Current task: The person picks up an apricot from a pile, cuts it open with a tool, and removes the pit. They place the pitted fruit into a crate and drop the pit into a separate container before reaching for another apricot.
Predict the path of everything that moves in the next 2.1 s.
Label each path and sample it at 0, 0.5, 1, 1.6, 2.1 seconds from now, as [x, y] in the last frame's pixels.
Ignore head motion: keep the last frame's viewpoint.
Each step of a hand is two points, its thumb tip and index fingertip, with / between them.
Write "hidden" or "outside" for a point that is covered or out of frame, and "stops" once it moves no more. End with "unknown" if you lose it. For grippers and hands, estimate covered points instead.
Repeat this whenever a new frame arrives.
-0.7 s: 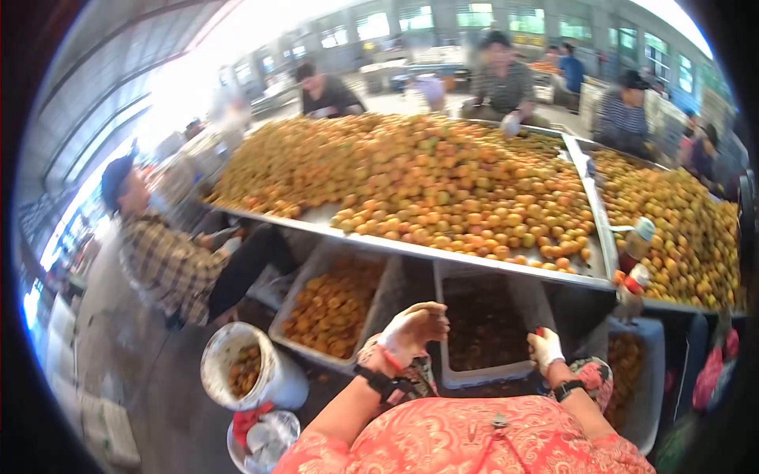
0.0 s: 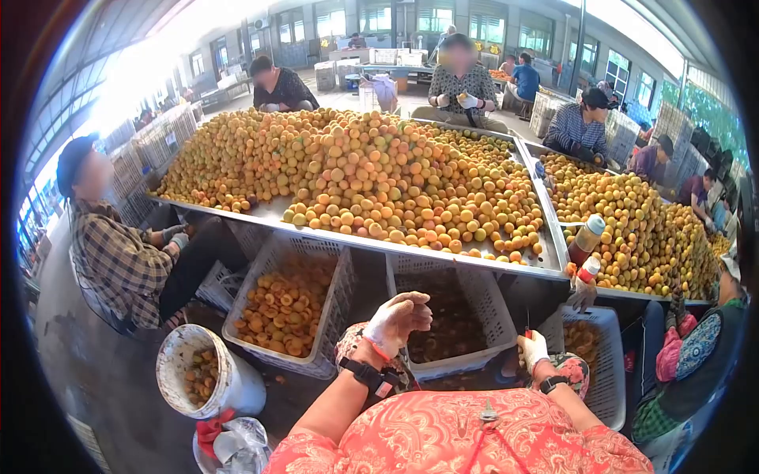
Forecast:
small knife with red handle: [528, 329] [516, 343] [499, 344] [520, 324] [527, 322]
left hand: [409, 303]/[425, 299] [399, 301]/[414, 295] [388, 296]/[405, 293] [422, 273]/[429, 271] [482, 207]/[491, 194]
right hand: [518, 338]/[522, 338] [512, 352]/[517, 348] [495, 348]/[500, 346] [514, 336]/[518, 334] [527, 332]/[530, 328]

